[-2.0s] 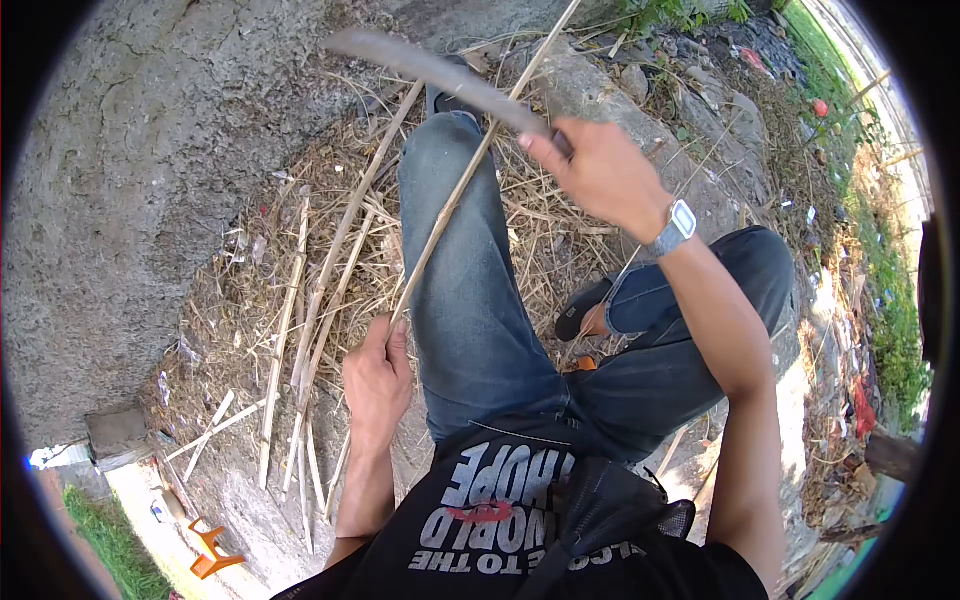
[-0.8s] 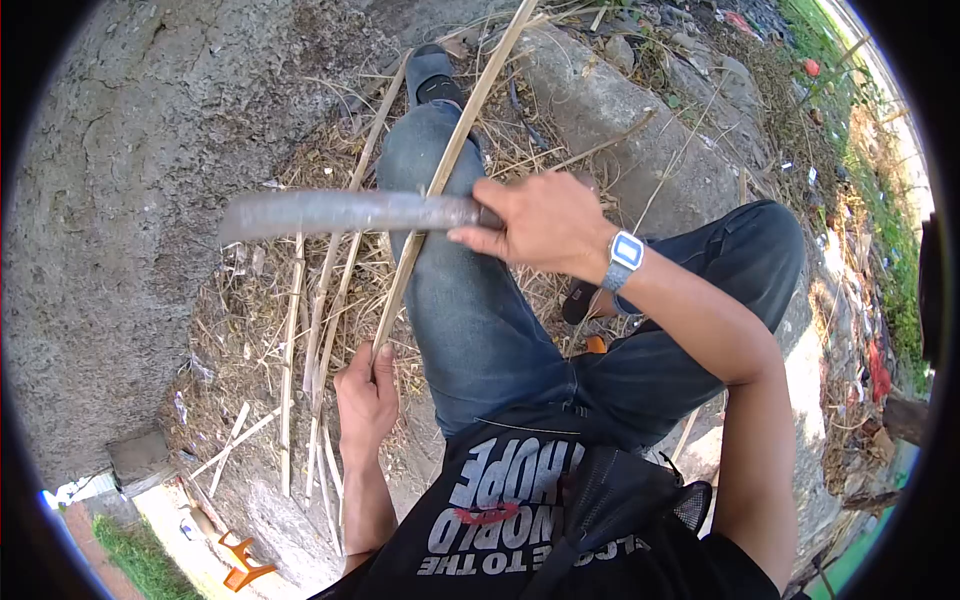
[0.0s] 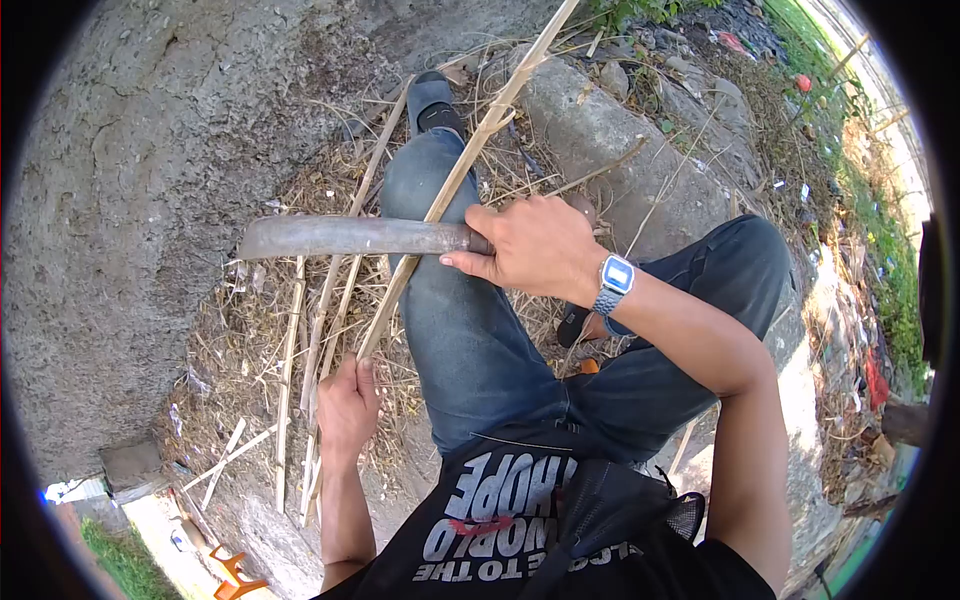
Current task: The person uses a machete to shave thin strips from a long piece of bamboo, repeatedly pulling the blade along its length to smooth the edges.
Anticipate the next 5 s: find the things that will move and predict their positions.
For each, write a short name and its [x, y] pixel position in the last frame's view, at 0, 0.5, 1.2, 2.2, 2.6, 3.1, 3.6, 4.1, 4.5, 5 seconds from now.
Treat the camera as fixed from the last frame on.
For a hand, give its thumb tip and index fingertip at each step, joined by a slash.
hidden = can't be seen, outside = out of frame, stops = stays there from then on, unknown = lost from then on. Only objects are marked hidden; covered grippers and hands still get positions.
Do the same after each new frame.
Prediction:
machete with wooden handle: [399, 237] [406, 240] [534, 58] [454, 121] [486, 103] [475, 104] [415, 246] [630, 35] [638, 29] [553, 95]
long bamboo strip: [415, 252] [415, 253] [422, 244] [416, 234] [409, 232] [406, 235] [409, 236] [429, 205] [431, 199] [417, 209]
left hand: [364, 355]/[360, 378] [328, 391]/[326, 407] [279, 418]/[282, 430] [355, 346]/[344, 369] [322, 361]/[313, 376] [318, 366]/[310, 386] [321, 359]/[312, 372] [287, 356]/[280, 380] [290, 350]/[280, 370] [280, 345]/[272, 360]
right hand: [461, 233]/[506, 218] [474, 223]/[515, 204] [575, 102]/[613, 125] [510, 189]/[551, 178] [540, 156]/[579, 164] [524, 165]/[557, 194] [486, 261]/[522, 233] [652, 84]/[670, 109] [655, 81]/[662, 117] [635, 144]/[652, 145]

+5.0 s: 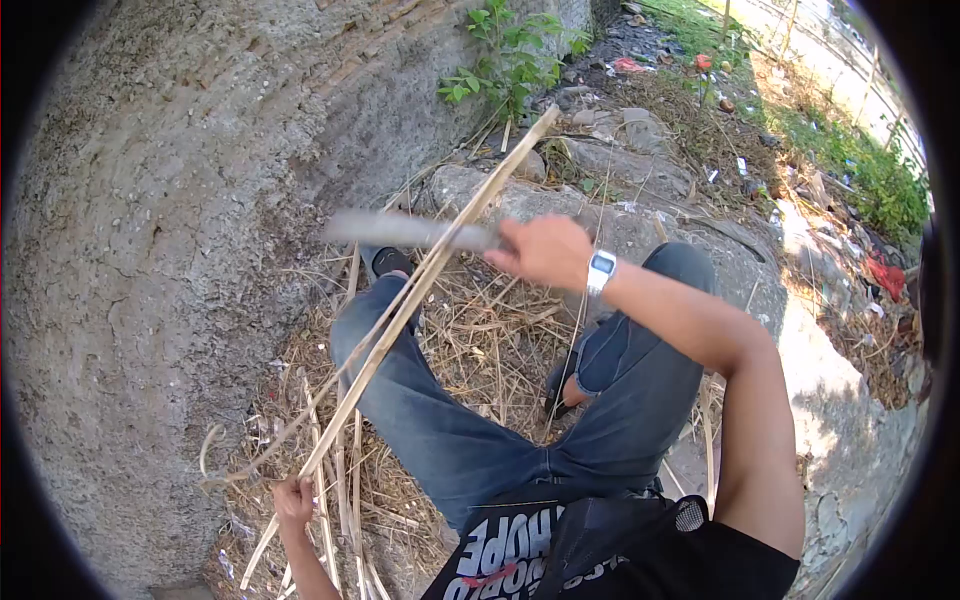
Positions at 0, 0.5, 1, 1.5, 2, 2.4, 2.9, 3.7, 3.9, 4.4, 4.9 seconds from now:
machete with wooden handle: [432, 234] [621, 140] [580, 136] [600, 164] [589, 172] [587, 178] [589, 187] [592, 189] [597, 191] [512, 205] [521, 166]
long bamboo strip: [382, 345] [368, 286] [282, 294] [320, 266] [349, 285] [369, 285] [402, 293] [507, 326] [469, 305] [456, 236] [450, 259]
left hand: [303, 469]/[299, 483] [312, 464]/[310, 484] [280, 309]/[275, 324] [336, 242]/[333, 255] [339, 264]/[324, 317] [376, 267]/[374, 306] [418, 255]/[427, 276] [508, 289]/[525, 312] [472, 252]/[486, 280] [429, 181]/[450, 253] [400, 223]/[479, 266]
right hand: [501, 244]/[524, 233] [626, 145]/[643, 177] [600, 147]/[628, 181] [611, 171]/[643, 200] [603, 173]/[635, 202] [604, 179]/[637, 206] [605, 187]/[634, 210] [604, 190]/[635, 211] [581, 197]/[610, 210] [505, 227]/[526, 233] [510, 199]/[522, 192]

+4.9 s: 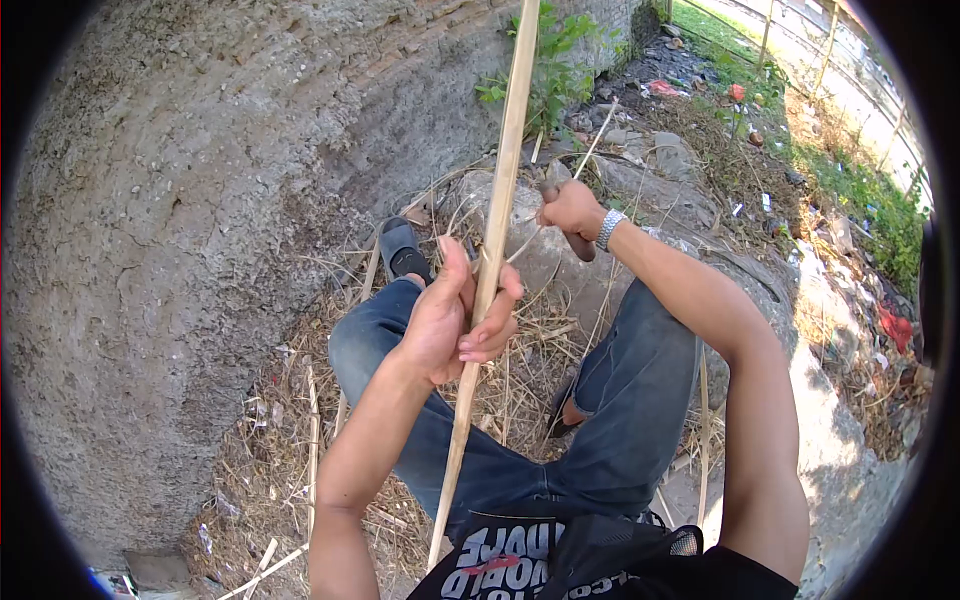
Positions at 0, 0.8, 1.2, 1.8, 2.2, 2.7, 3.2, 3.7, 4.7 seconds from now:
machete with wooden handle: [557, 183] [569, 98] [492, 214] [467, 341] [462, 324] [459, 327] [453, 330] [442, 330] [451, 308]
long bamboo strip: [487, 277] [328, 328] [311, 341] [323, 334] [329, 331] [338, 326] [343, 326] [371, 330] [409, 335]
left hand: [439, 234]/[516, 288] [329, 335]/[342, 347] [311, 336]/[329, 358] [322, 331]/[336, 350] [329, 327]/[345, 345] [340, 320]/[356, 337] [346, 319]/[362, 336] [373, 330]/[383, 346] [392, 357]/[397, 362]
right hand: [542, 216]/[554, 210] [583, 147]/[588, 169] [540, 285]/[551, 274] [536, 359]/[509, 348] [533, 367]/[504, 348] [525, 374]/[497, 352] [515, 377]/[489, 358] [499, 370]/[471, 353] [499, 330]/[479, 316]

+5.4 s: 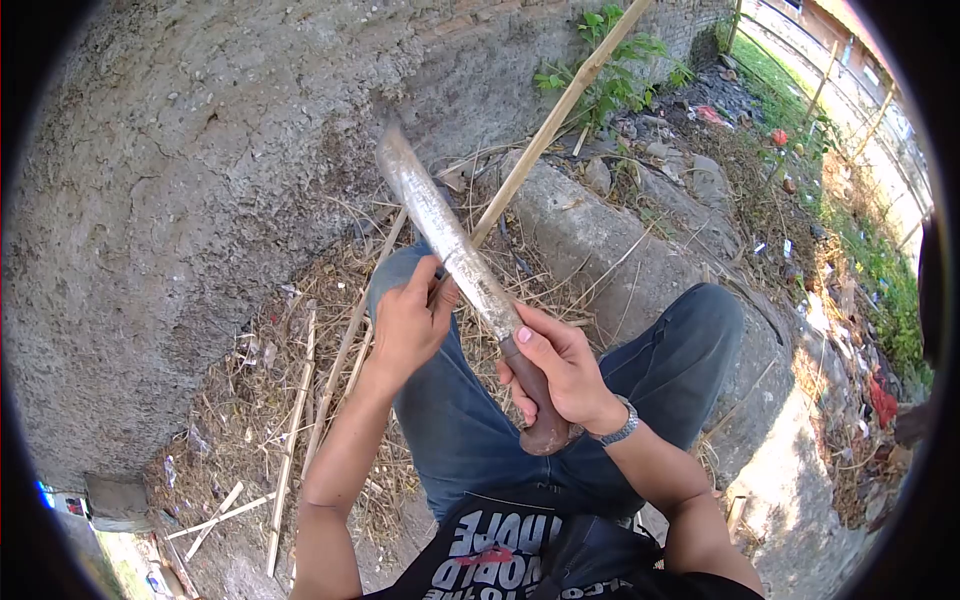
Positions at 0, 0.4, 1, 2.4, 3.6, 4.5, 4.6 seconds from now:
machete with wooden handle: [473, 277] [572, 197] [656, 186] [620, 169] [591, 227] [540, 230] [470, 254]
long bamboo strip: [458, 262] [476, 270] [541, 268] [315, 300] [434, 304] [399, 335] [407, 333]
left hand: [448, 275]/[442, 266] [457, 267]/[461, 270] [295, 321]/[304, 325] [304, 312]/[319, 331] [420, 300]/[440, 282] [351, 384]/[348, 390] [368, 377]/[366, 380]
right hand: [525, 323]/[499, 293] [495, 285]/[519, 256] [576, 224]/[607, 213] [565, 250]/[565, 260] [527, 244]/[529, 245] [514, 293]/[534, 295] [487, 323]/[509, 320]

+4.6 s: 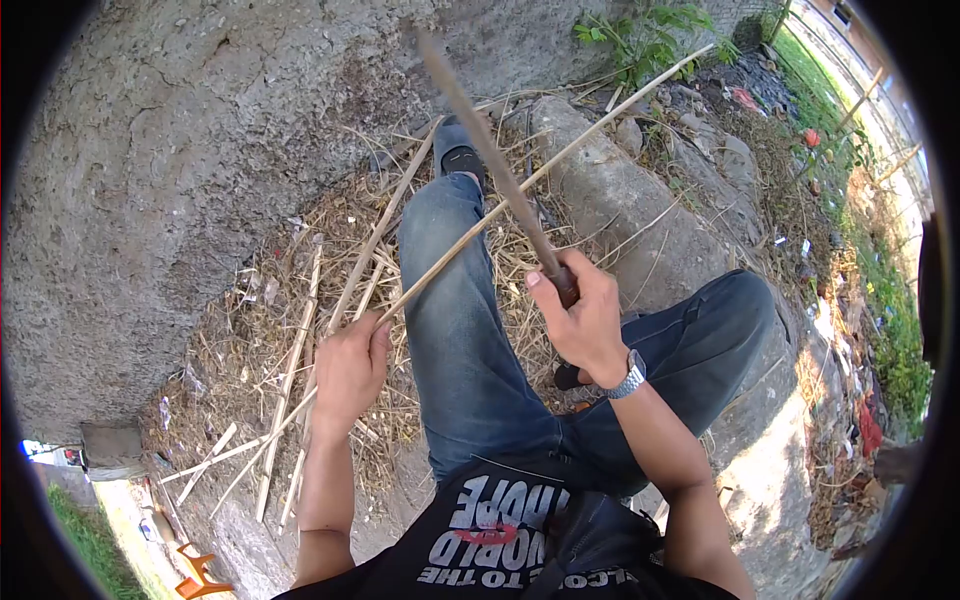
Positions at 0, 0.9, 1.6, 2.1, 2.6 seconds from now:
machete with wooden handle: [513, 195] [427, 304] [438, 269] [417, 266] [446, 219]
left hand: [379, 324]/[377, 328] [413, 324]/[411, 344] [407, 340]/[399, 351] [410, 321]/[411, 335] [412, 332]/[414, 352]
right hand: [527, 275]/[548, 274] [476, 320]/[524, 304] [474, 296]/[530, 286] [457, 295]/[514, 282] [490, 247]/[547, 250]

